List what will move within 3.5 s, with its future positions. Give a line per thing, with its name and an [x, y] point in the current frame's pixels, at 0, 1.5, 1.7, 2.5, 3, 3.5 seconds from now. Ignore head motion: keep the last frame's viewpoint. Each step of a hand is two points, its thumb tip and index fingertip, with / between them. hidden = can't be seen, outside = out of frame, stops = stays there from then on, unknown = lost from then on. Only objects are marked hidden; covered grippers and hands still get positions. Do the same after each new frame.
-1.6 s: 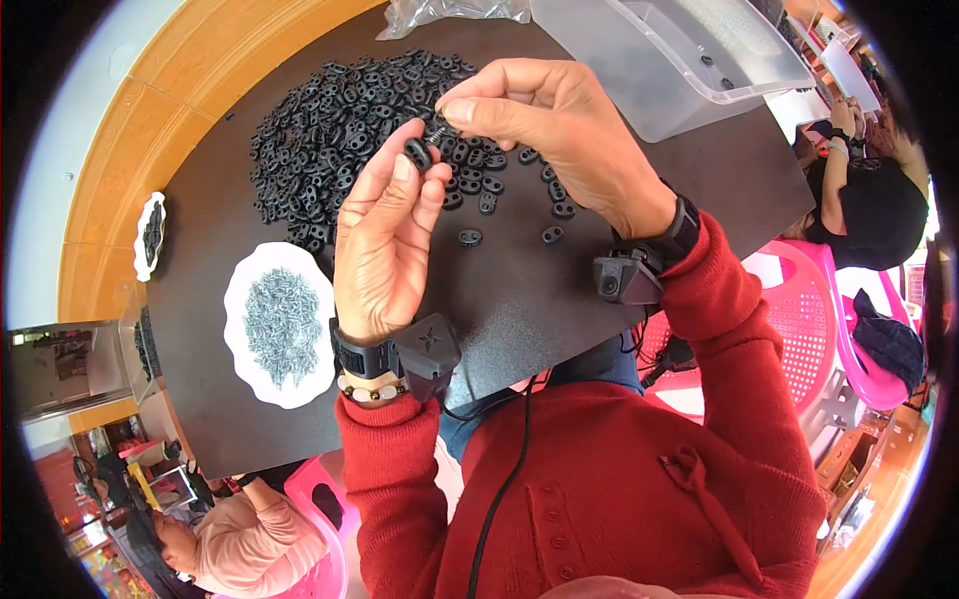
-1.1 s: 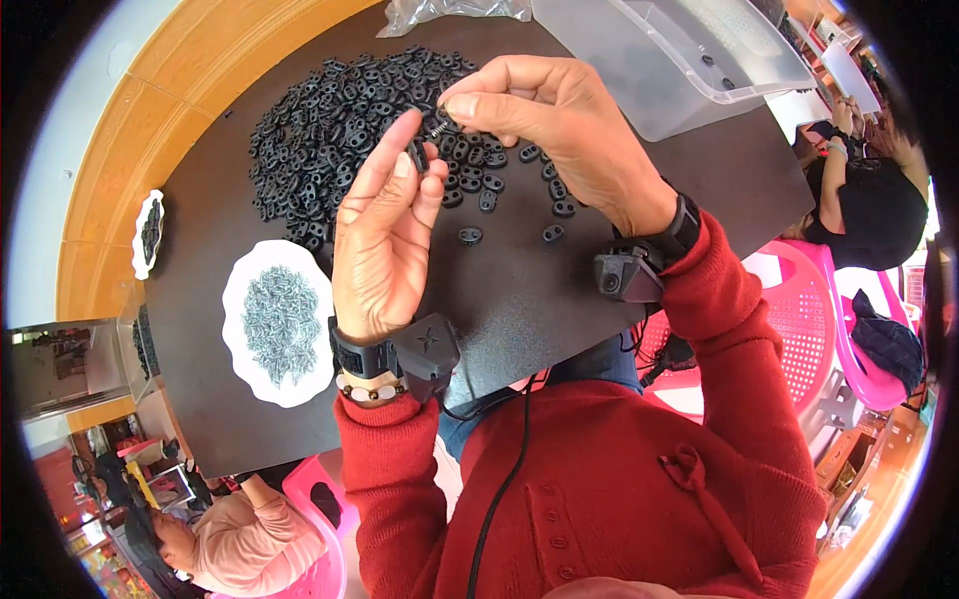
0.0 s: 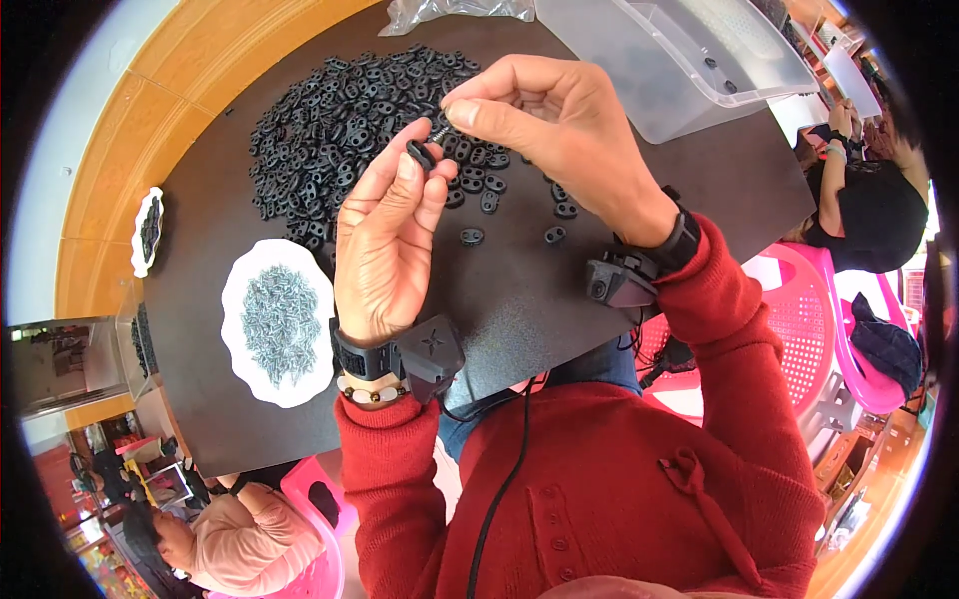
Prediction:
black oval cord lock shell: [421, 154] [429, 149] [425, 148] [398, 171] [391, 175] [387, 185]
small black cord lock plunger: [444, 123] [441, 136] [439, 145] [415, 170] [407, 173] [402, 181]
left hand: [398, 182]/[411, 145] [405, 180]/[416, 148] [400, 180]/[413, 149] [368, 197]/[393, 175] [362, 201]/[392, 179] [364, 206]/[390, 188]
right hand: [457, 132]/[450, 125] [450, 143]/[445, 136] [440, 151]/[431, 140] [407, 206]/[371, 159] [401, 219]/[367, 172] [394, 216]/[368, 178]

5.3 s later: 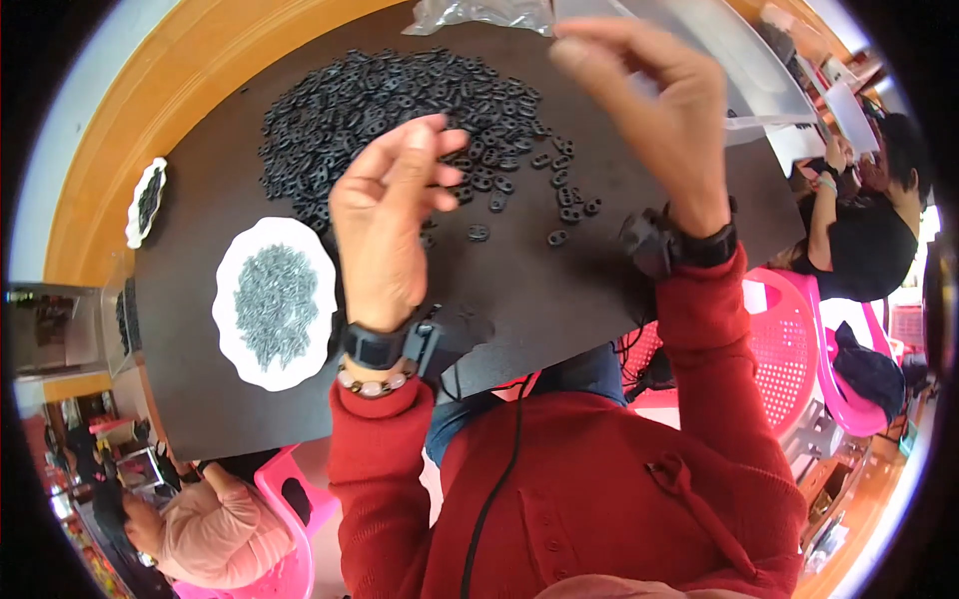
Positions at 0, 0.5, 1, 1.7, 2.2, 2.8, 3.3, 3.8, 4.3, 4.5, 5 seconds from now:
small black cord lock plunger: hidden hidden hidden [488, 147] [486, 144] [506, 135] [495, 147] [479, 138] [498, 150] stops
left hand: [416, 150]/[435, 140] [419, 146]/[436, 140] [419, 148]/[438, 141] [445, 152]/[454, 140] [476, 167]/[470, 151] [474, 167]/[479, 153] [463, 172]/[472, 176] [461, 156]/[488, 167] [482, 164]/[496, 180] [482, 166]/[497, 188] [474, 152]/[496, 175]
right hand: [565, 73]/[560, 55] [647, 13]/[647, 19] [530, 157]/[518, 149] [508, 160]/[504, 150] [505, 156]/[509, 152] [514, 144]/[518, 160] [505, 153]/[517, 163] [507, 153]/[493, 142] [507, 151]/[515, 161] stops

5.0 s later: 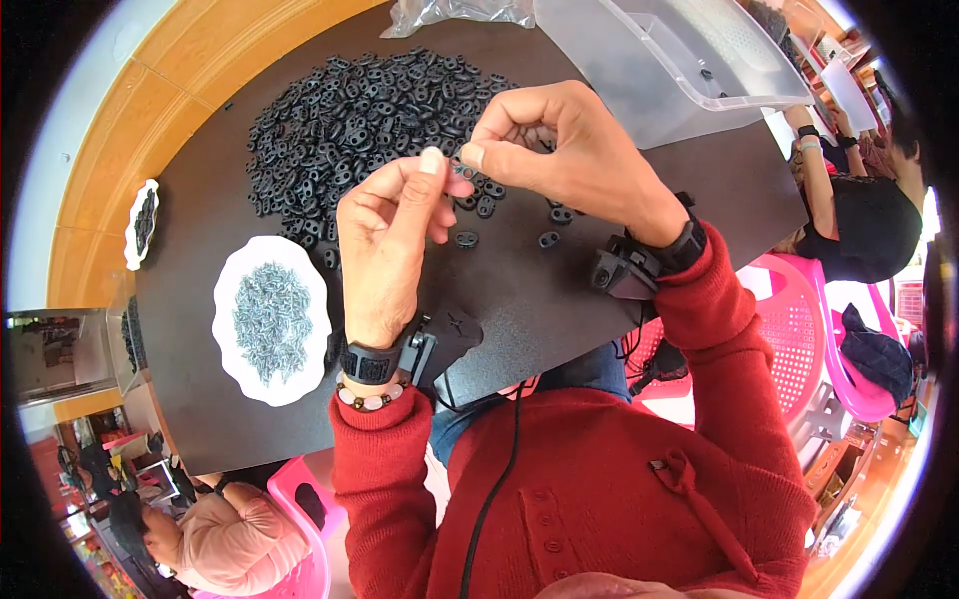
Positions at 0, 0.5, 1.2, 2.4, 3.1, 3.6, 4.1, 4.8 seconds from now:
small black cord lock plunger: [460, 165] [463, 159] [449, 154] [443, 168] [468, 166] [461, 169] [443, 193] [410, 252]
left hand: [428, 175]/[457, 195] [442, 182]/[456, 183] [437, 180]/[453, 182] [425, 195]/[442, 191] [276, 390]/[269, 390] [280, 390]/[273, 390] [260, 371]/[261, 369] [318, 356]/[330, 344]
right hand: [467, 174]/[483, 182] [473, 168]/[484, 176] [461, 170]/[473, 177] [451, 178]/[454, 181] [473, 182]/[481, 181] [467, 186]/[473, 184] [448, 217]/[455, 212] [417, 268]/[419, 265]

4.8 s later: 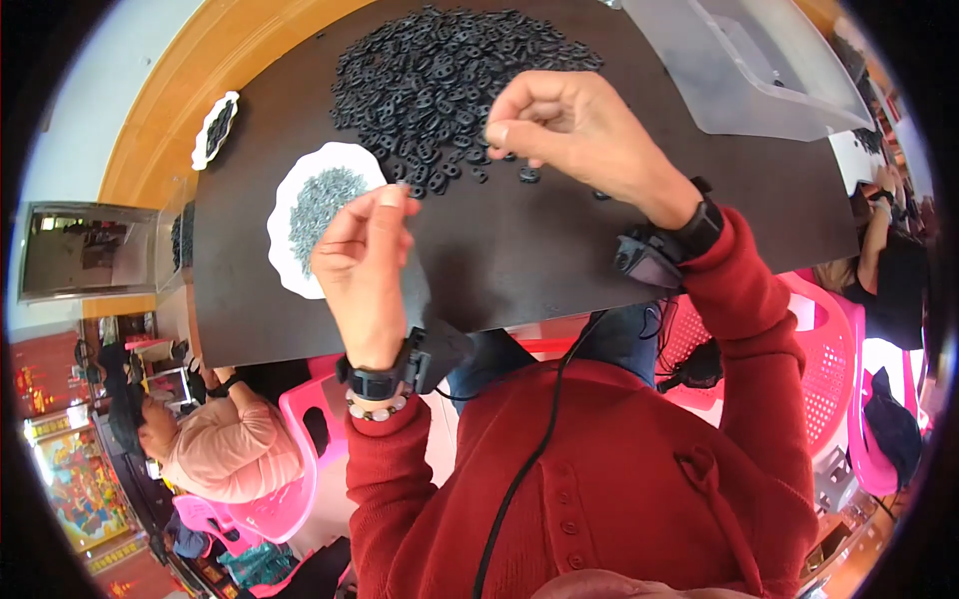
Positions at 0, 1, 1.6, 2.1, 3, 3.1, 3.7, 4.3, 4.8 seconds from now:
small black cord lock plunger: [489, 136] [523, 143] [524, 145] [519, 131] [559, 75] [561, 55] [545, 55] [531, 54] [537, 61]
small metal spring: hidden hidden hidden hidden [550, 84] [555, 60] [537, 60] [520, 61] [527, 67]
left hand: [385, 210]/[398, 207] [509, 175]/[499, 161] [509, 169]/[509, 175] [310, 243]/[322, 248] [519, 102]/[532, 99] [531, 72]/[542, 69] [500, 73]/[503, 70] [503, 73]/[509, 76] [511, 76]/[514, 81]
right hand: [492, 148]/[494, 151] [526, 160]/[521, 159] [528, 158]/[525, 161] [523, 146]/[521, 147] [561, 81]/[554, 85] [566, 66]/[559, 65] [527, 74]/[511, 67] [540, 59]/[531, 63] [543, 69]/[542, 71]

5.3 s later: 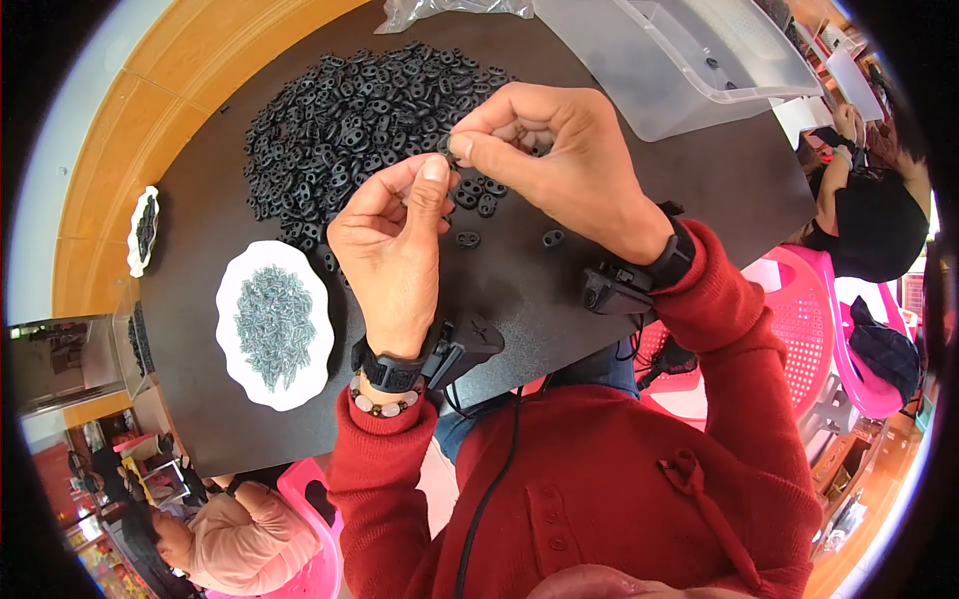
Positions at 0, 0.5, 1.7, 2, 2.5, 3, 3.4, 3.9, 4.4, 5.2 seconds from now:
small black cord lock plunger: [448, 150] [450, 146] [449, 155] [455, 144] [489, 100] [514, 94] [524, 92] [513, 90] [497, 103] [493, 112]
small metal spring: [448, 160] [441, 157] [449, 164] [445, 156] [478, 114] [500, 107] [510, 106] [498, 103] [485, 116] [482, 124]
black oval cord lock shell: hidden hidden hidden hidden hidden hidden hidden [474, 147] [457, 137] [460, 136]
left hand: [430, 180]/[436, 177] [408, 175]/[432, 172] [430, 184]/[438, 175] [417, 178]/[436, 170] [447, 216]/[449, 211] [484, 260]/[468, 235] [519, 220]/[507, 198] [458, 168]/[473, 168] [431, 160]/[457, 148] [432, 161]/[455, 153]
right hand: [461, 162]/[462, 158] [463, 158]/[463, 154] [462, 165]/[460, 165] [468, 150]/[466, 153] [504, 115]/[498, 116] [471, 93]/[470, 104] [515, 102]/[504, 104] [526, 104]/[518, 107] [509, 114]/[504, 116] [501, 123]/[503, 124]

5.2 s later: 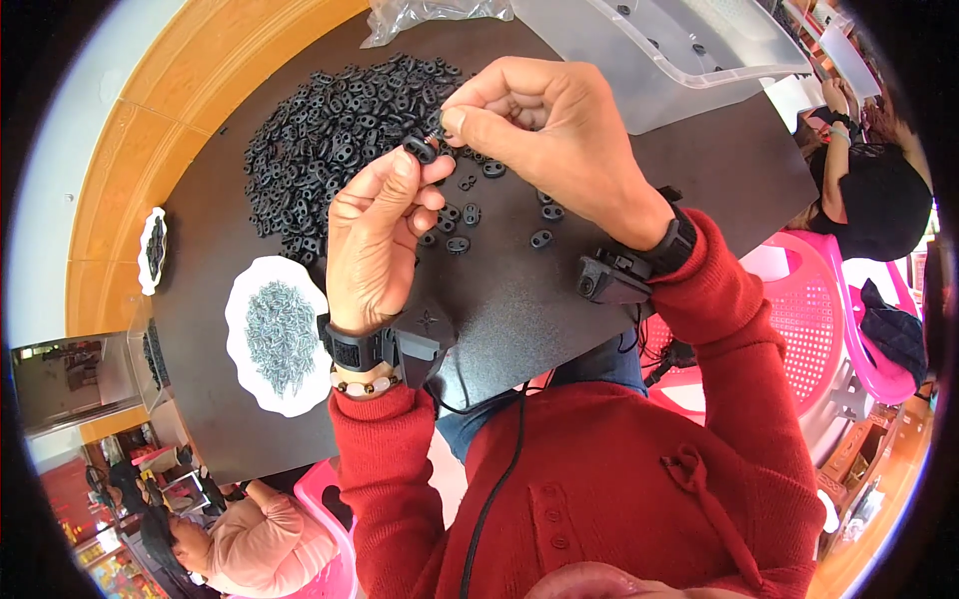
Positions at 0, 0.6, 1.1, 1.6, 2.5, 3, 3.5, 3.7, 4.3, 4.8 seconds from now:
small black cord lock plunger: [441, 126] [428, 142] [432, 160] [437, 174] [432, 177] [434, 176] [433, 166] [432, 162] [431, 162] [455, 105]
black oval cord lock shell: [420, 150] [419, 149] [416, 169] [423, 179] [421, 180] [423, 179] [421, 177] [419, 165] [416, 164] [445, 105]
left hand: [394, 177]/[417, 166] [397, 178]/[416, 168] [390, 189]/[415, 186] [397, 198]/[420, 202] [394, 198]/[423, 195] [399, 196]/[425, 192] [401, 194]/[426, 192] [389, 191]/[421, 188] [375, 191]/[419, 191] [344, 174]/[396, 171]
right hand: [448, 135]/[453, 135] [439, 153]/[435, 146] [435, 181]/[396, 159] [429, 202]/[390, 185] [421, 205]/[399, 186] [427, 202]/[406, 185] [422, 196]/[406, 188] [424, 184]/[396, 176] [428, 180]/[398, 171] [464, 126]/[438, 100]

